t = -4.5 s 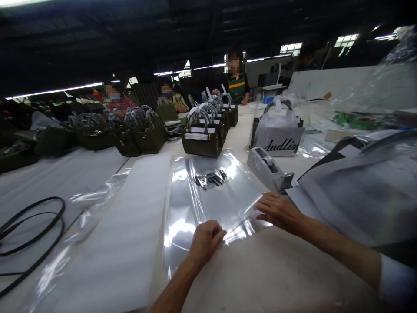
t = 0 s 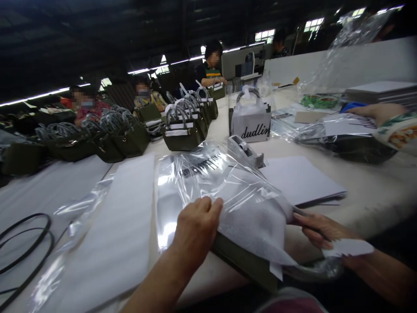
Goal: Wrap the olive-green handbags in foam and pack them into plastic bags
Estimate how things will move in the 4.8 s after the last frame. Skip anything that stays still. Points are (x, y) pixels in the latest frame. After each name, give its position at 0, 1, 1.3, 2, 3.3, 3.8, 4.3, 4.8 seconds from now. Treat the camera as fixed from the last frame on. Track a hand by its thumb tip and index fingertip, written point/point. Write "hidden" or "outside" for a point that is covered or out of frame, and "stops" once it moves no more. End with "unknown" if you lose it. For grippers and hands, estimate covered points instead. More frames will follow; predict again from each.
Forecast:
olive handbag wrapped in white foam: (254, 222) (240, 210) (234, 199) (209, 196) (199, 182) stops
clear plastic bag with black logo: (212, 184) (218, 179) (221, 181) (203, 181) (192, 182) (192, 182) (192, 182) (202, 176)
white cardboard sheet: (301, 181) (301, 181) (301, 181) (301, 181) (294, 176) (294, 179) (288, 198) (280, 225)
left hand: (212, 213)/(219, 205) (192, 214)/(192, 219) (197, 229)/(195, 233) (190, 216)/(188, 200) (272, 191)/(273, 191) (272, 193)/(264, 186) (275, 196)/(261, 186) (198, 204)/(199, 197)
right hand: (293, 217)/(292, 222) (287, 222)/(285, 227) (274, 214)/(273, 217) (248, 201)/(247, 202) (285, 211)/(276, 207) (273, 174)/(269, 165) unknown

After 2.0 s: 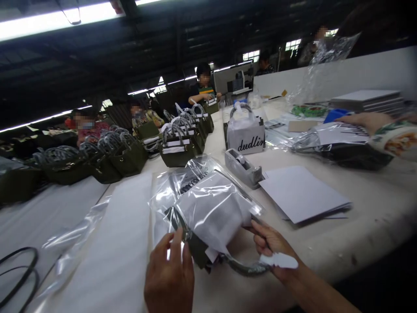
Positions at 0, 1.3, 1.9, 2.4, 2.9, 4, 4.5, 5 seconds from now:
olive handbag wrapped in white foam: (208, 219) (197, 203) stops
clear plastic bag with black logo: (202, 200) (190, 201) (190, 201) (190, 201) (201, 195) (199, 196) (200, 191) (216, 186)
white cardboard sheet: (303, 193) (295, 190) (296, 193) (292, 215) (287, 250) (199, 196) (198, 192) (198, 192)
left hand: (189, 246)/(185, 228) (274, 208)/(275, 207) (274, 209)/(266, 202) (278, 214)/(262, 202) (196, 230)/(197, 222) (197, 239)/(201, 234) (202, 232)/(204, 218) unknown
right hand: (250, 222)/(250, 223) (291, 230)/(281, 225) (273, 188)/(268, 178) unknown

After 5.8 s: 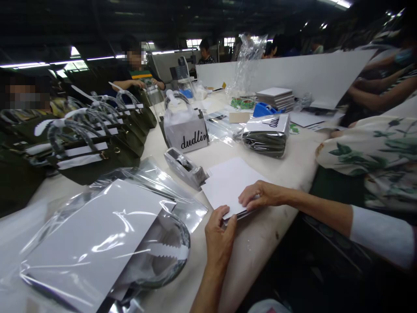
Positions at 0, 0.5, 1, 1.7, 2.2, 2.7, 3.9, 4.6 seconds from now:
olive handbag wrapped in white foam: (103, 254) (103, 254) (110, 232) (105, 232) (94, 241) (103, 254) (10, 222) outside
clear plastic bag with black logo: (108, 239) (108, 239) (110, 241) (106, 252) (87, 255) (86, 249) outside hidden
white cardboard sheet: (91, 243) (91, 243) (79, 228) (75, 231) (62, 240) (78, 238) outside hidden
white cardboard sheet: (233, 186) (242, 172) outside (159, 273) (148, 256) (129, 248) (12, 206) hidden
left hand: (233, 217)/(231, 211) (241, 233)/(233, 211) (151, 263)/(145, 265) (138, 259)/(124, 275) (131, 274)/(128, 275) outside/(77, 286) outside unknown
right hand: (249, 211)/(244, 209) (262, 181)/(252, 179) (266, 281)/(244, 252) (177, 242)/(179, 232) (187, 227)/(197, 206) (166, 236)/(169, 242) (51, 141)/(46, 151) unknown

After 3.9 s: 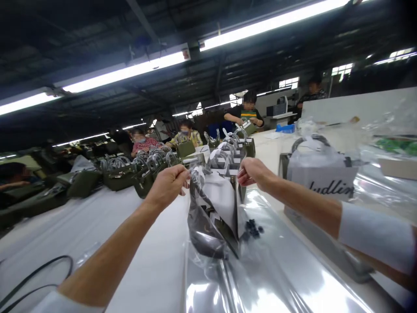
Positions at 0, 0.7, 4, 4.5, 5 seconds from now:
olive handbag wrapped in white foam: (214, 213) hidden hidden hidden outside
clear plastic bag with black logo: (215, 209) outside hidden hidden outside
white cardboard sheet: (199, 222) hidden hidden hidden outside
white cardboard sheet: (235, 209) hidden hidden outside (354, 135)

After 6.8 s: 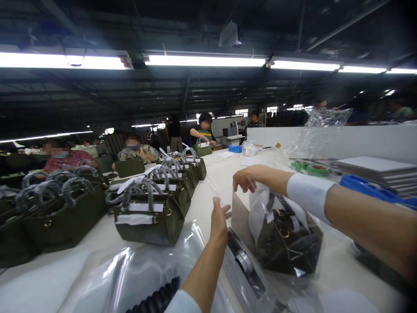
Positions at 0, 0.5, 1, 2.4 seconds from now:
olive handbag wrapped in white foam: hidden (284, 231) (292, 230) (299, 237)
clear plastic bag with black logo: hidden (281, 223) (291, 217) (297, 223)
left hand: (214, 199)/(219, 200) (221, 198)/(224, 196) (259, 201)/(259, 192) (268, 195)/(267, 185)

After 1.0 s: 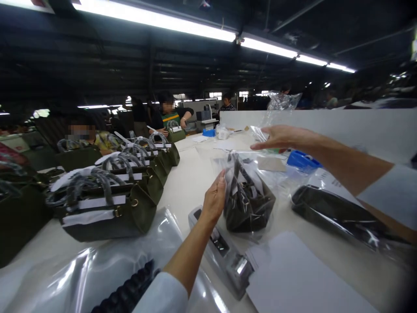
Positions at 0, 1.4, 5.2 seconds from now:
left hand: (223, 179)/(223, 172) (230, 173)/(230, 165) unknown
right hand: (251, 146)/(261, 139) (250, 149)/(259, 148) unknown

